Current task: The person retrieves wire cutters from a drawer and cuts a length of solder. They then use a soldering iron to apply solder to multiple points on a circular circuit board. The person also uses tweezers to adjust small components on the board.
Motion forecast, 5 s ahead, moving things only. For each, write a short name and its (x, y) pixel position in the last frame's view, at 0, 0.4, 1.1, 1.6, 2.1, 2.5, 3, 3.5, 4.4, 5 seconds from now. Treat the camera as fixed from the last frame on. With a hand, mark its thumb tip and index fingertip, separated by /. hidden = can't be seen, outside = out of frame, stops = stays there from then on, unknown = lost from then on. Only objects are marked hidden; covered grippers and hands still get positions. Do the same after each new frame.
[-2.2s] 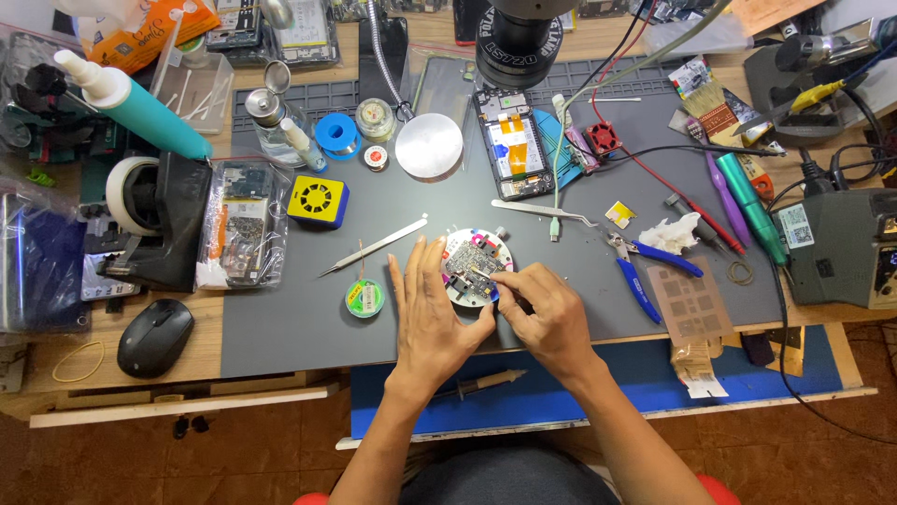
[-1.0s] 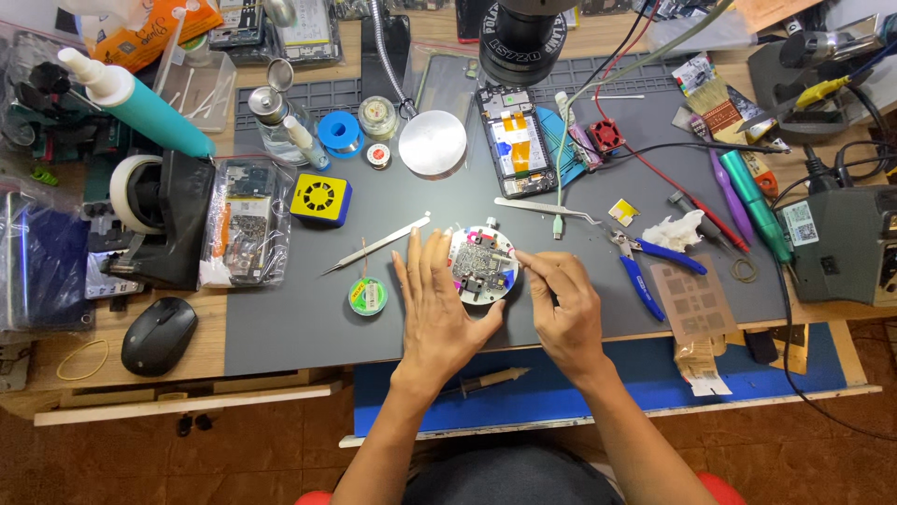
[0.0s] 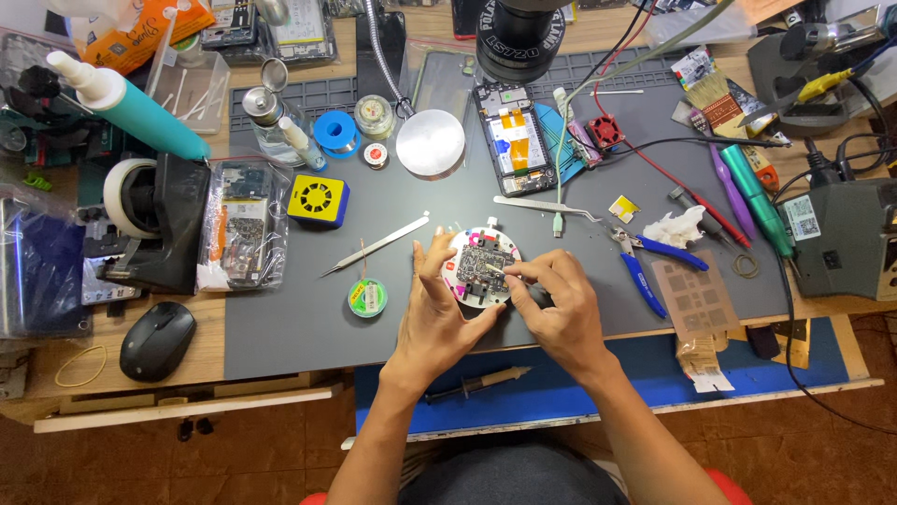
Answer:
white cotton swab: (507, 274) (500, 272) (500, 268) (501, 271) (500, 271) (526, 245) (519, 256) (507, 269) (495, 276) (495, 279)
left hand: (503, 308)/(459, 255) (503, 308)/(458, 255) (504, 308)/(459, 252) (503, 308)/(459, 250) (504, 307)/(462, 249) (508, 311)/(458, 256) (504, 314)/(453, 258) (487, 323)/(470, 227) (493, 319)/(455, 239) (492, 320)/(454, 239)
right hand: (510, 275)/(507, 269) (506, 272)/(503, 270) (505, 267)/(502, 266) (507, 270)/(503, 268) (505, 267)/(502, 266) (533, 247)/(525, 239) (525, 255)/(523, 251) (513, 270)/(516, 271) (500, 275)/(501, 276) (499, 276)/(502, 277)

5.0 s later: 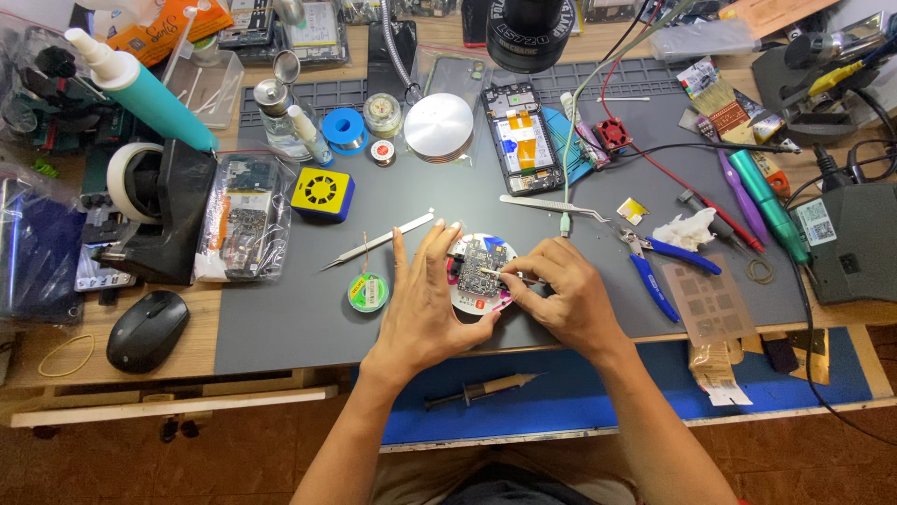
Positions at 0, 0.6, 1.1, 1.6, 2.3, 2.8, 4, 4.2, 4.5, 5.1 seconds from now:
round white holder with circuit board: (481, 274) (481, 274) (480, 274) (454, 220) (454, 203) (449, 205) (458, 212) stops
white cotton swab: (500, 274) (500, 275) (510, 267) (538, 236) (494, 200) (491, 204) (484, 218) stops
left hand: (496, 317)/(459, 230) (498, 316)/(461, 230) (494, 318)/(463, 229) (479, 261)/(427, 200) (476, 243)/(425, 216) (471, 249)/(416, 222) (478, 258)/(428, 227) stops
right hand: (504, 271)/(508, 272) (504, 271)/(506, 271) (514, 265)/(515, 267) (550, 240)/(535, 237) (501, 203)/(505, 199) (501, 204)/(499, 201) (487, 218)/(489, 217) stops

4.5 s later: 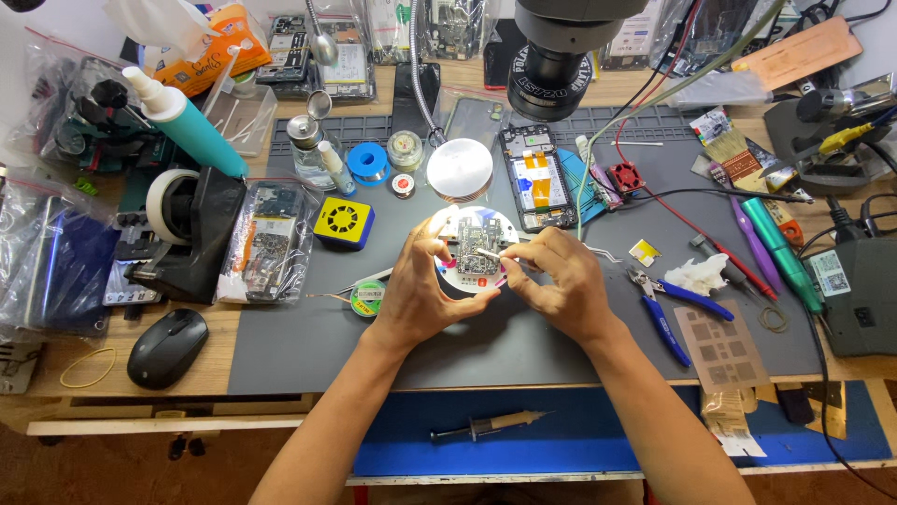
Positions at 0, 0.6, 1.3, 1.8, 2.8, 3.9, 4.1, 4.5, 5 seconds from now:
white cotton swab: (500, 257) (501, 254) (517, 246) (517, 248) (505, 256) (524, 243) (524, 244) (525, 246) (510, 259)
left hand: (493, 294)/(445, 260) (493, 296)/(447, 263) (492, 294)/(470, 250) (494, 294)/(482, 251) (493, 301)/(454, 258) (494, 300)/(487, 253) (494, 301)/(487, 254) (494, 301)/(485, 255) (496, 305)/(458, 257)
right hand: (505, 255)/(506, 255) (505, 254)/(508, 255) (524, 243)/(526, 242) (522, 245)/(525, 244) (509, 255)/(513, 255) (528, 245)/(528, 241) (528, 244)/(528, 241) (530, 242)/(529, 239) (514, 255)/(518, 254)

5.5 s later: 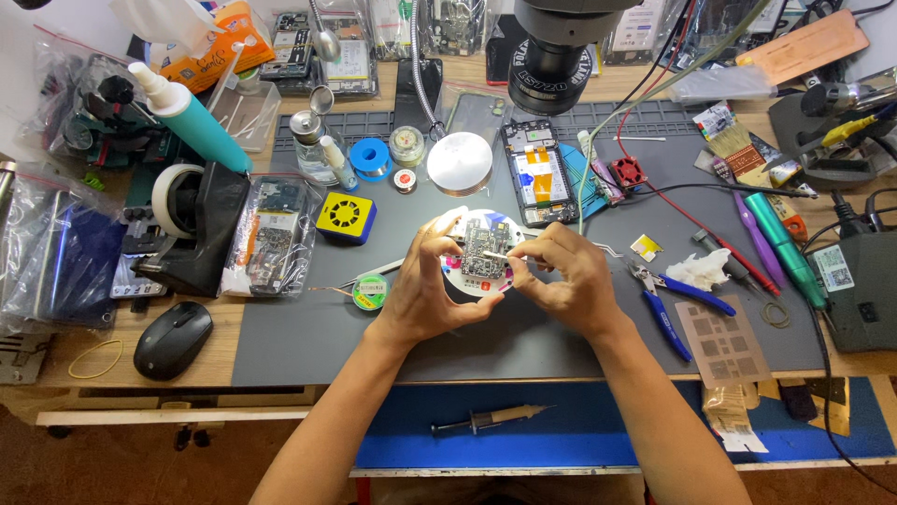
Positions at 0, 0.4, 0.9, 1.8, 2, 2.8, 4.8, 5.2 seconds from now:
round white holder with circuit board: (482, 252) (482, 253) (489, 262) (496, 284) (494, 284) (489, 283) (483, 288) (483, 288)
white cotton swab: (507, 258) (507, 253) (532, 229) (578, 282) (587, 283) (596, 290) stops
green solder wick spool: (370, 292) (370, 292) (370, 292) (370, 292) (370, 292) (372, 293) (508, 340) (505, 340)
green and black soldering iron: hidden hidden hidden hidden hidden hidden outside (602, 323)
left hand: (496, 301)/(456, 256) (497, 300)/(458, 255) (501, 307)/(464, 262) (505, 330)/(484, 267) (493, 325)/(477, 251) (375, 294)/(350, 299) (489, 358)/(504, 338) (496, 353)/(503, 337)
right hand: (510, 254)/(514, 255) (511, 252)/(514, 251) (545, 229)/(543, 228) (590, 283)/(581, 276) (597, 283)/(585, 272) (470, 326)/(515, 247) outside (585, 317)/(584, 296)

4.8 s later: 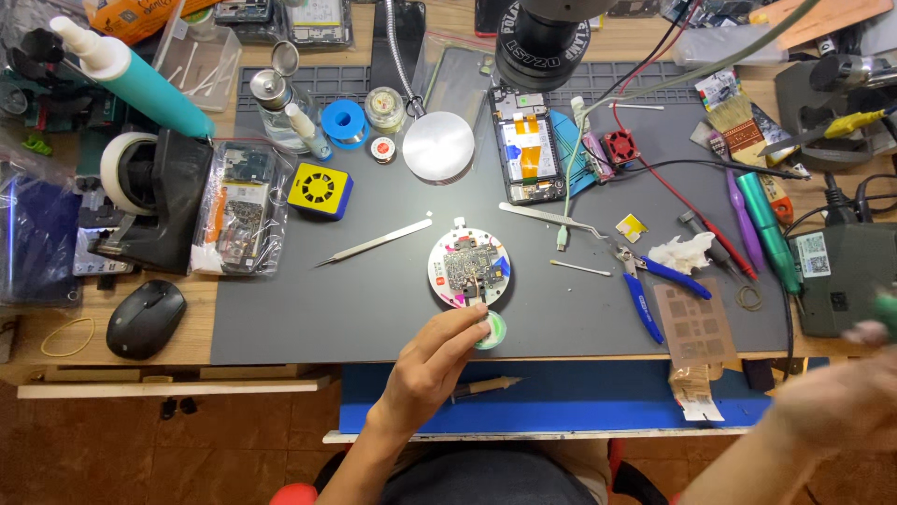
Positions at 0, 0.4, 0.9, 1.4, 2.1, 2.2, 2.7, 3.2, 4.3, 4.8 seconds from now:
green and black soldering iron: (884, 311) (583, 312) (538, 314) (530, 312) stops
right hand: outside/(889, 341) (567, 306)/(568, 284) (516, 310)/(516, 292) (510, 311)/(506, 292) stops

